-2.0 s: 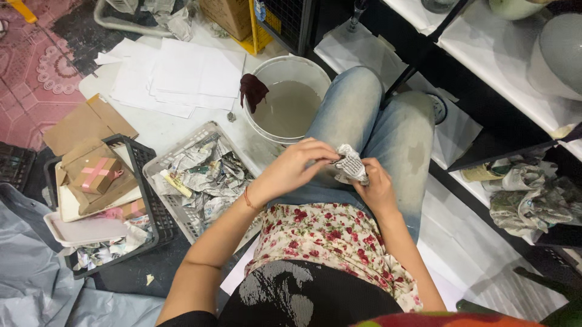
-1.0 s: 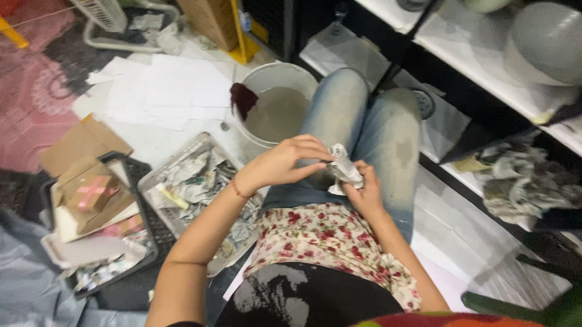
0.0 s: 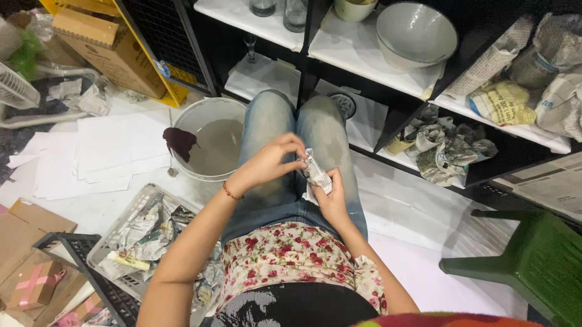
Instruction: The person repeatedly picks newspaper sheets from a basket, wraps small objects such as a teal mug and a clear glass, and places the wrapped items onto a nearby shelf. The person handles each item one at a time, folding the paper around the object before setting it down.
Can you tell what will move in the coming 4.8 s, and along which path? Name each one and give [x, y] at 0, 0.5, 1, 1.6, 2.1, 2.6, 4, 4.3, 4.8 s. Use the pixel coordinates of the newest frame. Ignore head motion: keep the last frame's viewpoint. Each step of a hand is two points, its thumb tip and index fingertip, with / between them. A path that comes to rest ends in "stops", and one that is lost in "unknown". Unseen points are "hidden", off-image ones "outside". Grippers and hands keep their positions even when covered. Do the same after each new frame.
small newspaper-wrapped bundle: [316, 174] [404, 71] [410, 35] [397, 33] stops
crumpled newspaper sheet: [150, 227] [150, 227] [150, 227] [150, 227] [150, 227] [152, 238] [184, 212] [213, 166] [250, 146]
left hand: [304, 166]/[303, 157] [379, 77]/[385, 47] [400, 51]/[400, 44] [352, 97]/[360, 70] [212, 177]/[208, 159] [167, 249]/[157, 242] [140, 238]/[146, 226] [150, 202]/[163, 197] [186, 168]/[175, 151]
right hand: [314, 184]/[322, 180] [407, 96]/[421, 91] [412, 44]/[424, 40] [355, 88]/[366, 60] [196, 181]/[199, 160] [176, 251]/[169, 251] [160, 206]/[162, 195] [197, 152]/[195, 141] [270, 117]/[264, 120]

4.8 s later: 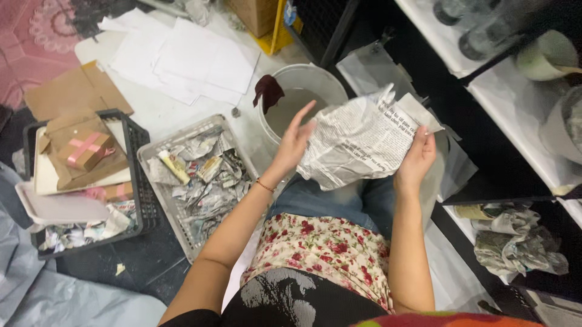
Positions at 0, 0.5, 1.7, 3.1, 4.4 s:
crumpled newspaper sheet: [362, 138] [376, 142] [374, 141] [444, 204] [407, 214]
blue and white patterned dish: [445, 144] [445, 144] [445, 144] hidden [403, 186]
left hand: [316, 129]/[313, 107] [341, 134]/[360, 120] [353, 149]/[353, 119] [425, 215]/[439, 174] [394, 197]/[408, 167]
right hand: [420, 128]/[407, 126] [435, 124]/[423, 135] [432, 154]/[430, 151] [463, 211]/[454, 199] [421, 197]/[419, 201]

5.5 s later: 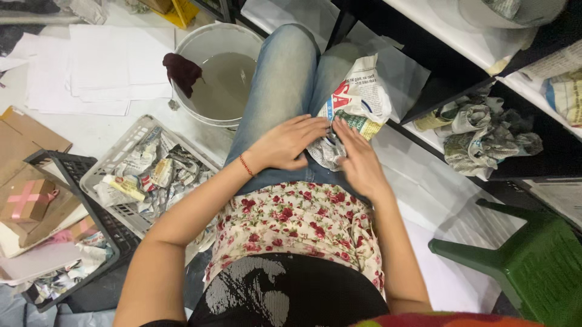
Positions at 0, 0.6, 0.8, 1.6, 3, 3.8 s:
crumpled newspaper sheet: [353, 111] [356, 108] [358, 103] [348, 115] [455, 186] [491, 134]
left hand: [309, 158]/[326, 133] [337, 136]/[337, 128] [338, 126]/[341, 111] [333, 143]/[349, 128] [460, 173]/[451, 175] [473, 125]/[473, 111]
right hand: [338, 157]/[335, 122] [346, 144]/[348, 131] [348, 133]/[355, 125] [367, 96]/[369, 92] [470, 189]/[464, 182] [505, 137]/[501, 135]

